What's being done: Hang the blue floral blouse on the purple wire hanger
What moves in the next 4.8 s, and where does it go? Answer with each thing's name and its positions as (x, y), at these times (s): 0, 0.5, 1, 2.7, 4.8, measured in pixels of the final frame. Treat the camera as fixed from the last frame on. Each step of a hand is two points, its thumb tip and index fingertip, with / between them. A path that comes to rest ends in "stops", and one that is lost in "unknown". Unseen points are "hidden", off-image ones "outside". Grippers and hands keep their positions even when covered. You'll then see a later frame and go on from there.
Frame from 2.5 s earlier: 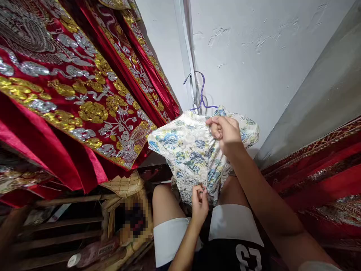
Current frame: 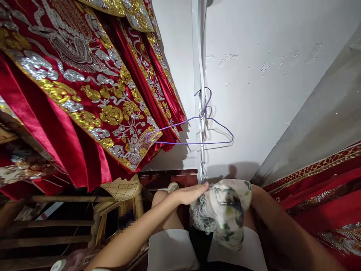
blue floral blouse: (223, 209) (207, 181) (209, 174) (214, 168) (191, 166)
left hand: (211, 185)/(212, 204) (175, 183)/(176, 180) (172, 164)/(176, 164) (171, 139)/(167, 146) (201, 191)/(201, 183)

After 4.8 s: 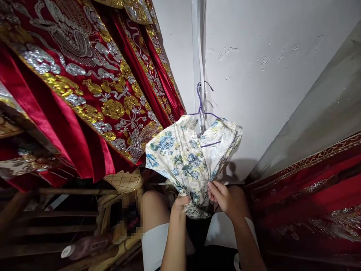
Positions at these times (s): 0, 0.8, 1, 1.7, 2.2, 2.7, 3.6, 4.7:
blue floral blouse: (191, 160) (197, 155) (199, 153) (201, 157) (205, 161) (201, 160) (211, 160) (214, 174)
left hand: (200, 183)/(200, 176) (201, 184)/(197, 182) (210, 185)/(210, 185) (213, 192)/(215, 195) (199, 135)/(202, 136) (199, 138)/(200, 139) (179, 173)/(178, 172) (215, 192)/(218, 193)
right hand: (208, 182)/(210, 194) (208, 184)/(212, 194) (209, 183)/(211, 192) (207, 125)/(206, 131) (204, 141)/(203, 147) (202, 141)/(204, 149) (208, 178)/(209, 187) (223, 172)/(205, 175)

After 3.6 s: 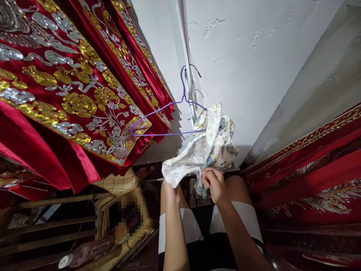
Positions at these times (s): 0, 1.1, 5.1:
blue floral blouse: (206, 152) (209, 167) (190, 146)
left hand: (174, 170)/(173, 169) (211, 186)/(214, 186) unknown
right hand: (204, 172)/(205, 181) (218, 164)/(201, 168) (222, 130)/(226, 98)

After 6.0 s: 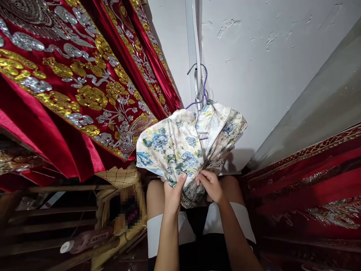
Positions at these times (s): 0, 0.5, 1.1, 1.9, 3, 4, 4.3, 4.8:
blue floral blouse: (191, 149) (190, 148) (198, 145) (198, 143) (201, 145) (200, 137) (218, 142) (202, 171)
left hand: (183, 174)/(179, 169) (179, 179)/(176, 177) (204, 180)/(206, 176) (204, 183)/(207, 184) (213, 180)/(215, 181) (145, 144)/(149, 142) (175, 162)/(175, 164) (177, 169)/(179, 175)
right hand: (197, 173)/(198, 184) (195, 179)/(196, 189) (205, 180)/(205, 189) (207, 179)/(204, 188) (218, 116)/(210, 124) (209, 166)/(207, 174) (205, 178)/(204, 188) (207, 190)/(207, 199)

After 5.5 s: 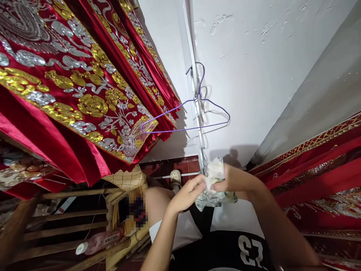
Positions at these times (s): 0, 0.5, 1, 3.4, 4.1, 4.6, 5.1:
blue floral blouse: (214, 188) (198, 159) (202, 153) (203, 182) (197, 160) (190, 148) (188, 151)
purple wire hanger: (193, 113) (193, 113) (193, 113) hidden hidden (195, 101) (195, 101)
left hand: (208, 184)/(209, 185) (171, 159)/(164, 167) (172, 138)/(166, 142) unknown
right hand: (212, 189)/(211, 185) (213, 124)/(210, 124) (225, 137)/(225, 137) outside/(215, 194) (219, 179)/(213, 183) (205, 172)/(203, 180) (200, 166)/(199, 169)

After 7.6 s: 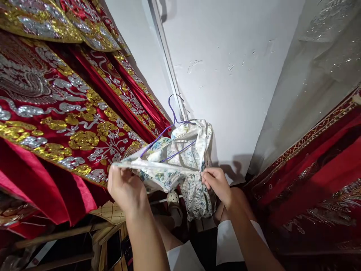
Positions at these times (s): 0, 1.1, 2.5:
blue floral blouse: (183, 164) (210, 209) (200, 176)
left hand: (118, 168)/(122, 170) (210, 206)/(205, 183) (160, 179)/(165, 177)
right hand: (200, 175)/(204, 185) (206, 189)/(203, 197) (213, 144)/(215, 145)

